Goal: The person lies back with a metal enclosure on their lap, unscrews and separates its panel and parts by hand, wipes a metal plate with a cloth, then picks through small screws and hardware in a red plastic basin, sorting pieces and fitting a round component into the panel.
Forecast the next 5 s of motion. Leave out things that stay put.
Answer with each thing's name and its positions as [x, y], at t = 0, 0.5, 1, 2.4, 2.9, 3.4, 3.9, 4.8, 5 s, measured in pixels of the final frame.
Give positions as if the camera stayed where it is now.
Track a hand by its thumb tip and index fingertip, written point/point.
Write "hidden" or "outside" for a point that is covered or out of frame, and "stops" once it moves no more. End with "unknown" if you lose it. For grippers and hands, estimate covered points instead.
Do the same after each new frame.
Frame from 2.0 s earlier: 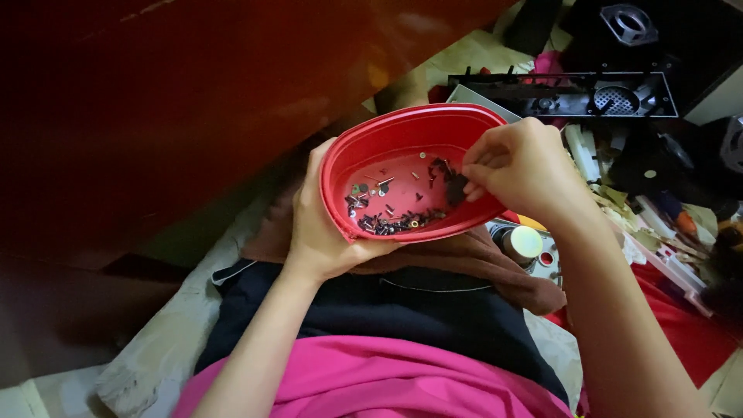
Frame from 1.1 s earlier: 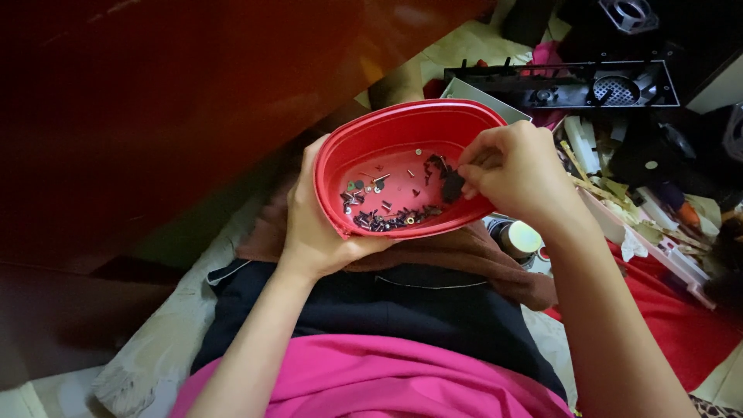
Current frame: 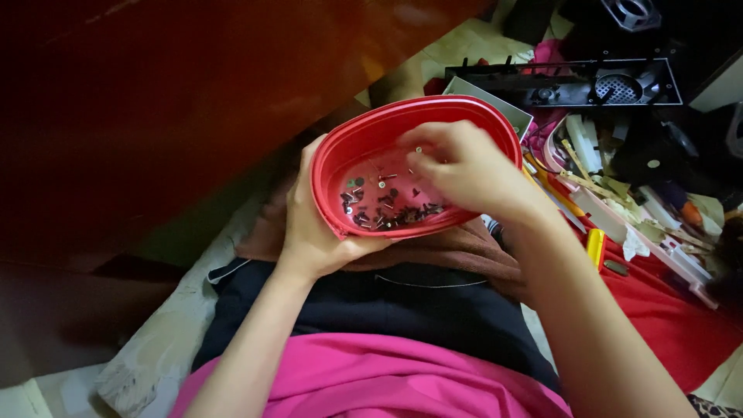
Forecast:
right hand: [421, 163]/[402, 153] [425, 193]/[412, 183] [386, 225]/[377, 221] [453, 168]/[448, 158] [435, 171]/[432, 166] [435, 158]/[429, 160] [437, 158]/[424, 160] [446, 180]/[436, 188] [438, 195]/[424, 202]

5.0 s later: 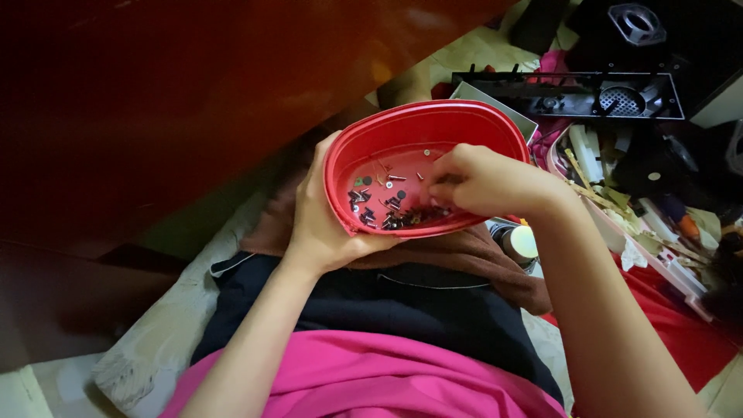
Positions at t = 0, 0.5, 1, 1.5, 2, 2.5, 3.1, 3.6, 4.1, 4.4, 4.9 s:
right hand: [445, 195]/[430, 202] [439, 190]/[409, 202] [439, 190]/[403, 201] [398, 225]/[386, 223] [405, 195]/[397, 194] [440, 163]/[439, 178] [461, 179]/[462, 176] [460, 188]/[456, 185] [443, 203]/[453, 196] [387, 200]/[381, 200] [361, 196]/[363, 203]

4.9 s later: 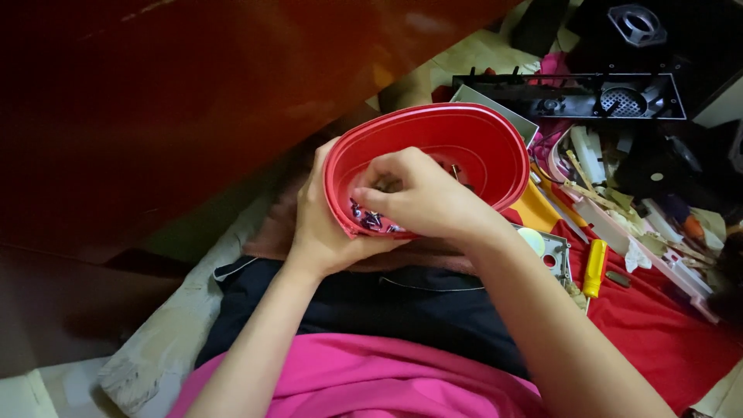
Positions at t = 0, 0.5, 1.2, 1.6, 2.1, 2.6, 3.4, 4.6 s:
small black and tan sandpaper scrap: hidden [459, 199] [396, 202] [391, 217] stops
right hand: [363, 200]/[365, 207] [456, 180]/[441, 174] [443, 162]/[421, 146] [466, 129]/[453, 153] [449, 176]/[442, 188] [459, 203]/[455, 210] [495, 149]/[467, 158] [488, 163]/[483, 171]

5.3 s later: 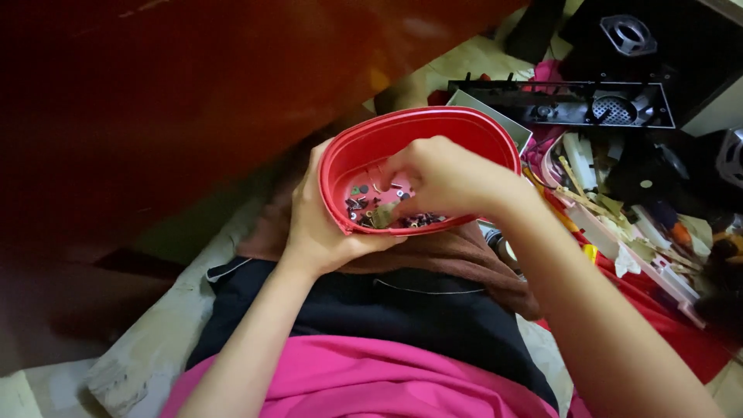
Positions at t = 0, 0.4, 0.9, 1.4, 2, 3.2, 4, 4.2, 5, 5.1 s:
small black and tan sandpaper scrap: [384, 215] [391, 216] [416, 202] [442, 188] stops
right hand: [404, 215]/[387, 192] [403, 212]/[399, 196] [387, 219]/[367, 225] [443, 173]/[436, 170] [441, 165]/[450, 178] [424, 148]/[413, 167] [444, 166]/[430, 174] [442, 177]/[430, 186] [440, 199]/[432, 207] [439, 203]/[433, 210]

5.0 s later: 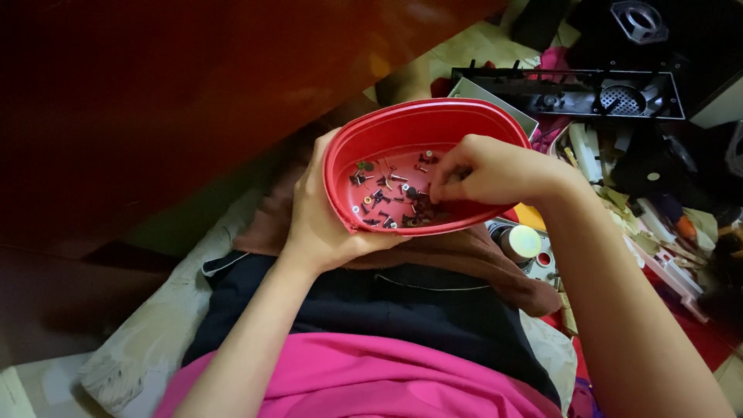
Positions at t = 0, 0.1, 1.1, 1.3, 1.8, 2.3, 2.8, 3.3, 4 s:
right hand: [446, 196]/[437, 203] [444, 200]/[438, 207] [458, 162]/[438, 164] [458, 163]/[438, 163] [453, 168]/[438, 171] [454, 189]/[447, 202] [459, 215]/[454, 214] [451, 175]/[435, 170] [436, 189]/[427, 183]

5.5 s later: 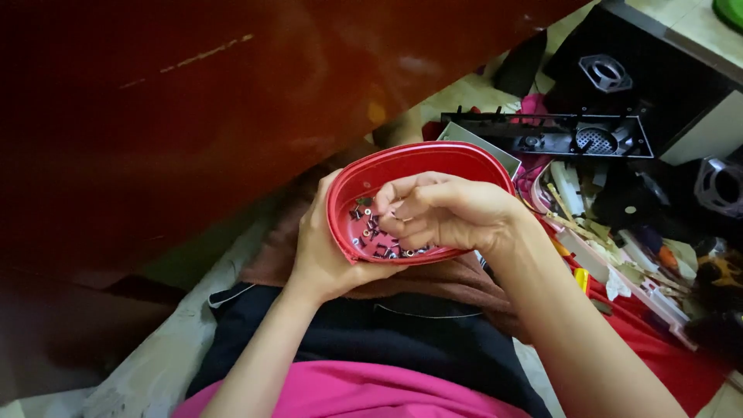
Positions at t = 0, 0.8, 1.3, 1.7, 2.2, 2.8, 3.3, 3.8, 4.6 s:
red plastic basin: [421, 203] [616, 244] [687, 354] [713, 378] stops
brown cloth: [406, 279] [406, 279] [406, 279] [406, 279] [425, 209] [426, 215] [426, 204] [394, 217] [402, 208]
small black and tan sandpaper scrap: hidden [615, 246] [657, 288] [690, 322] [731, 364] stops
small dark screws: [385, 214] hidden hidden hidden hidden hidden hidden hidden [416, 206]
left hand: [403, 260]/[359, 172] [609, 264]/[610, 188] [687, 369]/[677, 306] [642, 380]/[626, 363] [538, 298]/[509, 301] [550, 315]/[529, 314] [479, 222]/[482, 187] [417, 272]/[372, 183] [456, 210]/[472, 221]
right hand: [404, 215]/[388, 209] [641, 241]/[660, 291] [658, 273]/[639, 260] [646, 257]/[636, 256] [573, 246]/[569, 255] [575, 296]/[572, 296] [489, 229]/[490, 221] [408, 211]/[401, 204] [476, 211]/[486, 173]

